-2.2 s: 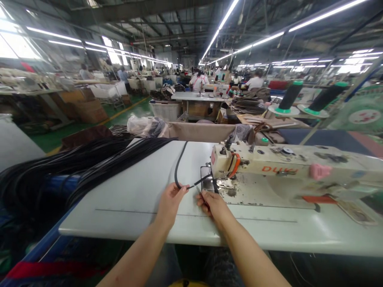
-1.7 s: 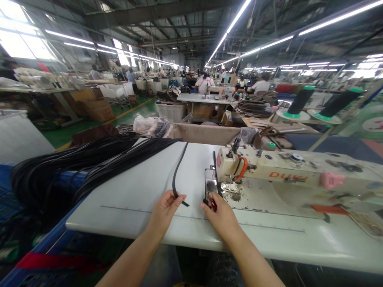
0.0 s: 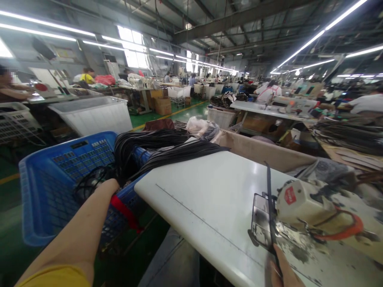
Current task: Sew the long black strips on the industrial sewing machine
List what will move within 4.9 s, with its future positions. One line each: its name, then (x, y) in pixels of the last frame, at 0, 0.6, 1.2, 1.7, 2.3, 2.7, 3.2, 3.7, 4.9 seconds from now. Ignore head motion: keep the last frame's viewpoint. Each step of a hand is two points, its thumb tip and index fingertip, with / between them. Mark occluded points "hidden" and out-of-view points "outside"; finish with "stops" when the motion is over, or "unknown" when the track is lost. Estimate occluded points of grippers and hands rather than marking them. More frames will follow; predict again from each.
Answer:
long black strip: hidden hidden (287, 242) (293, 276) (280, 245) (281, 221) (284, 200) (287, 194) (281, 187)

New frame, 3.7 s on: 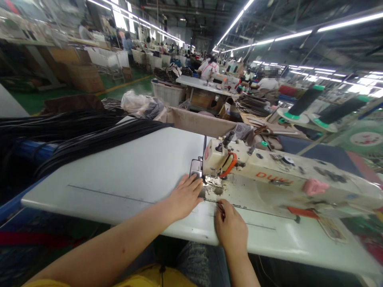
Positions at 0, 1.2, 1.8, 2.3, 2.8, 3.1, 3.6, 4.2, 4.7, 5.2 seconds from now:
long black strip: (204, 150) (201, 146) (190, 150) (186, 154) (183, 158) (186, 161) (188, 165) (199, 211) (196, 218) (196, 214)
small thread snips: (221, 210) (220, 210) (219, 211) (218, 210) (218, 210) (219, 211) (218, 211) (239, 240) outside outside
left hand: (203, 197)/(203, 183) (204, 170)/(208, 168) (198, 177)/(199, 177) (195, 183)/(199, 182) (196, 192)/(200, 188) (199, 194)/(201, 190) (202, 197)/(202, 188) (199, 209)/(202, 196) (199, 211)/(200, 199) (198, 207)/(201, 201)
right hand: (222, 210)/(219, 201) (223, 212)/(219, 204) (223, 212)/(219, 205) (222, 212)/(219, 205) (222, 212)/(219, 205) (222, 212)/(219, 204) (222, 214)/(218, 204) (236, 230)/(230, 223) outside outside

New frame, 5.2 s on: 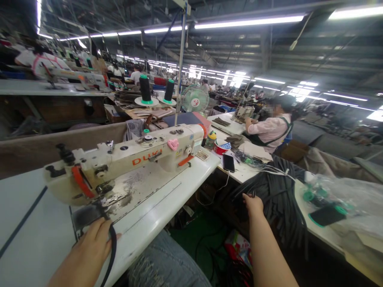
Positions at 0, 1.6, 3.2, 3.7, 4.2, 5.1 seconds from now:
long black strip: (114, 243) hidden (127, 228) (100, 207) (83, 191) (75, 180)
long black strip: hidden (227, 193) (137, 216) (137, 215) (138, 215) (132, 219)
small thread snips: (253, 195) (214, 205) hidden hidden hidden hidden
right hand: (243, 192)/(245, 194) (204, 201)/(204, 205) (151, 227)/(152, 220) unknown

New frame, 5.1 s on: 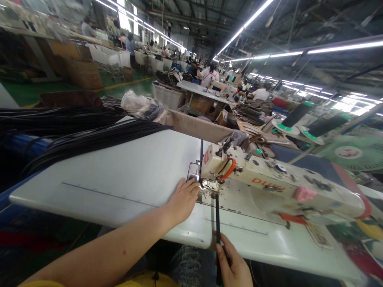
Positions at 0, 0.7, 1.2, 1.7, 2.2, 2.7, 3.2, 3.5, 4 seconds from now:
long black strip: (201, 158) (202, 151) (203, 151) (203, 149) (190, 151) (172, 162) (160, 166) (155, 165) (152, 164)
long black strip: (218, 222) (203, 206) (202, 202) (201, 198) (204, 211) (199, 190) stops
small thread snips: hidden hidden hidden hidden hidden (188, 198) (177, 194) (174, 196) (183, 193)
left hand: (195, 195)/(201, 190) (201, 173)/(203, 163) (199, 170)/(204, 164) (199, 169)/(202, 169) (193, 161)/(191, 164) (179, 178)/(175, 179) (164, 192)/(161, 191) (158, 193)/(156, 191) (153, 193)/(153, 193)
right hand: (218, 246)/(215, 234) (203, 228)/(202, 212) (202, 222)/(200, 209) (201, 218)/(200, 206) (207, 211)/(204, 207) (191, 197)/(184, 205) (178, 187)/(173, 197) (177, 190)/(171, 202) (176, 195)/(180, 201)

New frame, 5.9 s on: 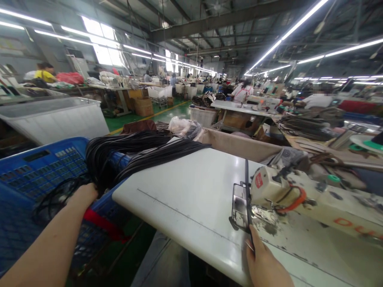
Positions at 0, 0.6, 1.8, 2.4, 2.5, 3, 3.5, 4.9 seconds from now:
long black strip: (248, 203) (250, 213) (249, 201) (248, 185) (249, 183) (249, 180) (250, 175) (227, 175)
right hand: (250, 241)/(250, 226) (252, 246)/(251, 229) (261, 250)/(260, 242) (263, 252)/(261, 242) (263, 253)/(261, 243) (265, 256)/(261, 244) (264, 256)/(260, 245) (264, 259)/(260, 248)

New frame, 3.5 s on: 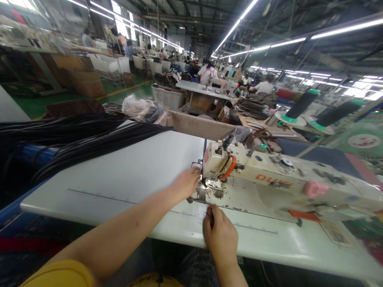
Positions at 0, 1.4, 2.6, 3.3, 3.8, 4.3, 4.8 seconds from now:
long black strip: (204, 151) (183, 154) (178, 170) (155, 198) (195, 228) (197, 226) (197, 224)
small thread snips: (211, 215) (208, 217) (225, 225) outside hidden hidden hidden
left hand: (200, 179)/(204, 177) (196, 186)/(199, 186) (199, 216)/(202, 202) (204, 215)/(206, 209) (203, 215)/(201, 210) stops
right hand: (212, 215)/(210, 208) (212, 218)/(210, 210) (220, 217)/(215, 214) outside/(291, 286) outside outside outside

